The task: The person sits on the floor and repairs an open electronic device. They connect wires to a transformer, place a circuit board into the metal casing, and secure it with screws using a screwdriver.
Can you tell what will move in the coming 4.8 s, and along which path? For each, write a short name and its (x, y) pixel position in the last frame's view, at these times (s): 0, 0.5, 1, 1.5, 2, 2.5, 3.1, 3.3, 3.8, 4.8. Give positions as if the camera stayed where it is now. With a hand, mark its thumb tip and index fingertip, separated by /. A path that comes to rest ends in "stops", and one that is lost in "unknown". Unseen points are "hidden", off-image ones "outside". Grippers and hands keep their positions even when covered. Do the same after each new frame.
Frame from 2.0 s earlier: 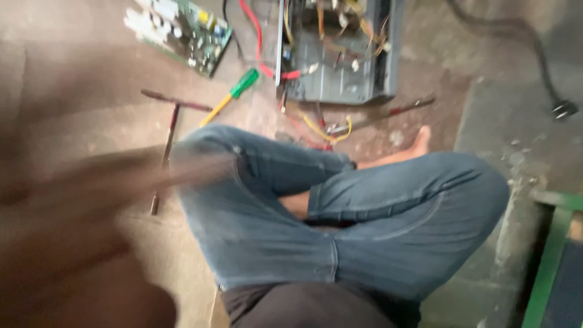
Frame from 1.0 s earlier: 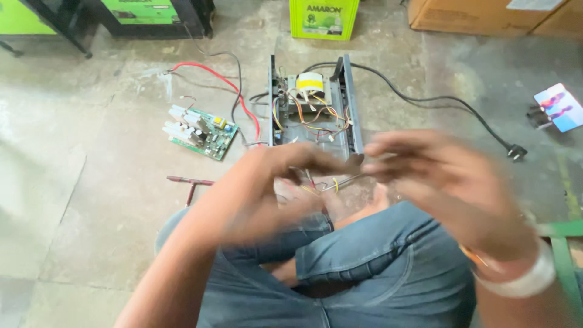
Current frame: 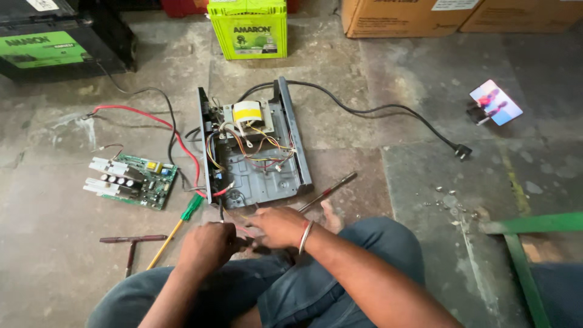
dark-handled paint brush: (270, 211) (280, 158) (269, 166) (268, 160) (266, 167) (265, 163) (254, 179) (260, 180) (256, 177) (286, 159)
left hand: (246, 243)/(232, 241) (227, 167)/(215, 154) (256, 192)/(253, 190) (267, 221)/(270, 208) (275, 234)/(284, 219) (270, 238)/(261, 220) (274, 242)/(267, 231) (277, 241)/(271, 227) (280, 247)/(276, 243) (283, 238)/(280, 231)
right hand: (258, 244)/(253, 227) (283, 158)/(285, 150) (268, 166)/(272, 158) (261, 167)/(266, 160) (260, 174)/(264, 165) (257, 171)/(261, 166) (250, 189)/(249, 180) (255, 186)/(256, 179) (251, 179)/(251, 173) (284, 170)/(283, 163)

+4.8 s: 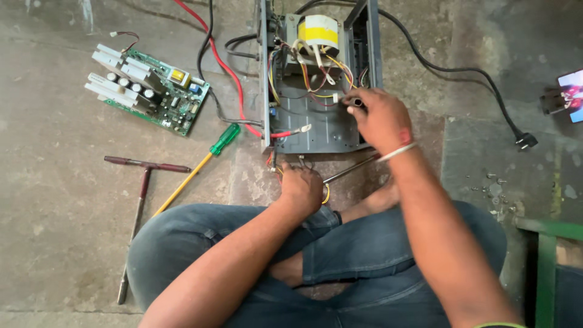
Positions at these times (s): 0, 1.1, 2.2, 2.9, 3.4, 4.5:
dark-handled paint brush: (353, 103) (328, 123) (313, 106) (322, 127) hidden hidden
bundle of colored transformer wires with white connectors: (328, 85) (328, 85) (328, 85) (328, 85) (342, 87) (346, 70)
left hand: (315, 193)/(309, 182) (322, 195)/(315, 180) (325, 199)/(320, 182) (337, 170)/(328, 161) (331, 93)/(306, 80) (348, 85)/(330, 75)
right hand: (346, 117)/(345, 106) (331, 133)/(326, 125) (316, 111)/(314, 108) (321, 117)/(313, 128) (326, 133)/(320, 131) (354, 109)/(344, 89)

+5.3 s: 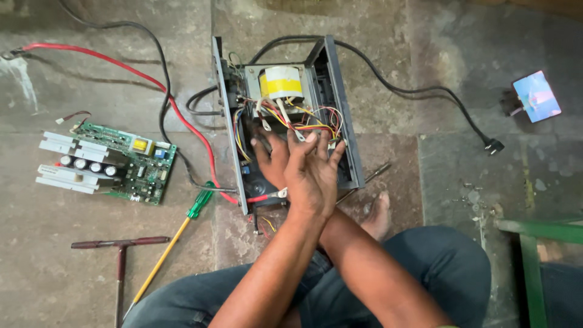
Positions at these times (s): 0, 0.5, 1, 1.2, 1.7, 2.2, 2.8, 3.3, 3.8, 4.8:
dark-handled paint brush: hidden hidden (274, 138) (284, 147) (311, 169) (343, 195) (319, 61) hidden hidden (321, 140)
bundle of colored transformer wires with white connectors: (308, 126) (312, 124) (314, 122) (315, 125) (311, 128) (315, 135) (309, 139) (303, 147) (304, 152) (304, 155)
left hand: (308, 143)/(296, 119) (313, 139)/(292, 117) (308, 140)/(298, 116) (308, 142)/(298, 117) (289, 131)/(300, 121) (288, 129)/(303, 130) (308, 150)/(307, 137) (310, 150)/(310, 154) (307, 156)/(312, 157) (312, 149)/(318, 155)
right hand: (287, 157)/(281, 137) (293, 157)/(283, 143) (299, 186)/(295, 175) (302, 191)/(301, 181) (302, 199)/(307, 192) (363, 207)/(360, 196) (316, 74)/(320, 72) (324, 100)/(326, 96) (328, 132)/(334, 126) (324, 139)/(332, 137)

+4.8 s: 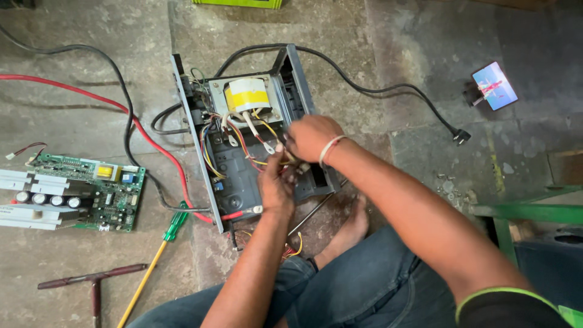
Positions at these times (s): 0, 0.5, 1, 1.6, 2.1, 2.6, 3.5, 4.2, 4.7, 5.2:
dark-handled paint brush: (288, 139) (285, 141) (296, 117) (293, 127) (291, 135) (288, 144) (341, 131) (334, 167) (304, 167) (306, 179)
bundle of colored transformer wires with white connectors: (271, 157) (264, 158) (268, 153) (269, 151) (267, 153) (265, 153) (268, 149) (272, 141) (277, 142) (280, 143)
left hand: (279, 150)/(286, 155) (271, 153)/(275, 157) (275, 149)/(282, 151) (286, 148)/(293, 153) (284, 149)/(291, 158) (275, 148)/(281, 152) (298, 151)/(293, 148) (304, 145)/(300, 140) (309, 144)/(306, 133) (312, 144)/(309, 136)
right hand: (290, 138)/(298, 135) (292, 146)/(288, 139) (297, 133)/(301, 129) (297, 153)/(305, 145) (297, 137)/(307, 135) (294, 144)/(291, 134) (351, 129)/(353, 118) (339, 163)/(343, 160) (311, 166)/(309, 164) (309, 180)/(312, 176)

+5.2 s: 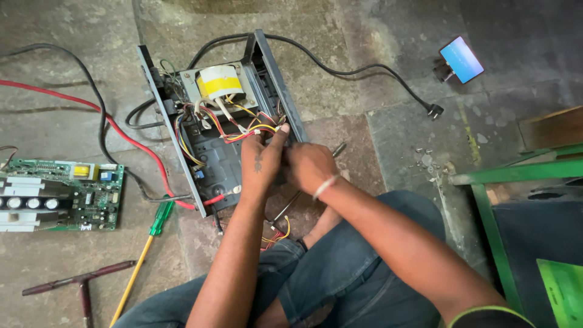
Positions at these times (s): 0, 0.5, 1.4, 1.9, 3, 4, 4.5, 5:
dark-handled paint brush: (286, 164) (285, 158) (287, 149) (276, 156) hidden (278, 166) (287, 152) (288, 156)
bundle of colored transformer wires with white connectors: (253, 129) (248, 125) (242, 120) (242, 121) (245, 117) (245, 113) stops
left hand: (284, 126)/(281, 120) (276, 119)/(278, 118) (259, 113)/(267, 120) (263, 113)/(270, 119) (257, 114)/(261, 112) (250, 115)/(260, 111) stops
right hand: (289, 164)/(291, 160) (283, 163)/(286, 157) (280, 158)/(292, 156) (274, 166)/(286, 162) (255, 188)/(259, 179) (273, 173)/(279, 165) (280, 159)/(290, 153) (282, 158)/(292, 151)

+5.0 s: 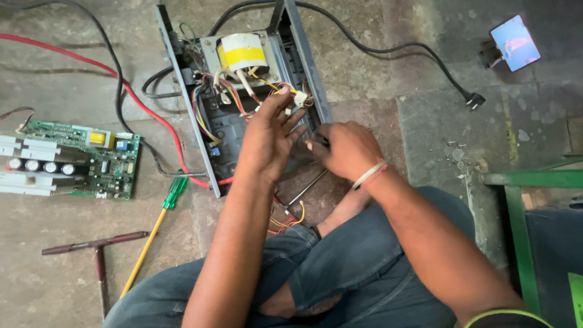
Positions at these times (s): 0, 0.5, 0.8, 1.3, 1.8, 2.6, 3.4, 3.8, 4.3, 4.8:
dark-handled paint brush: (317, 141) (308, 134) (302, 140) (304, 137) hidden hidden (298, 139) stops
right hand: (310, 143)/(321, 137) (302, 144)/(315, 137) (296, 148)/(308, 141) (292, 146)/(307, 139) (291, 149)/(301, 142) (288, 142)/(300, 144) (288, 145)/(299, 139) stops

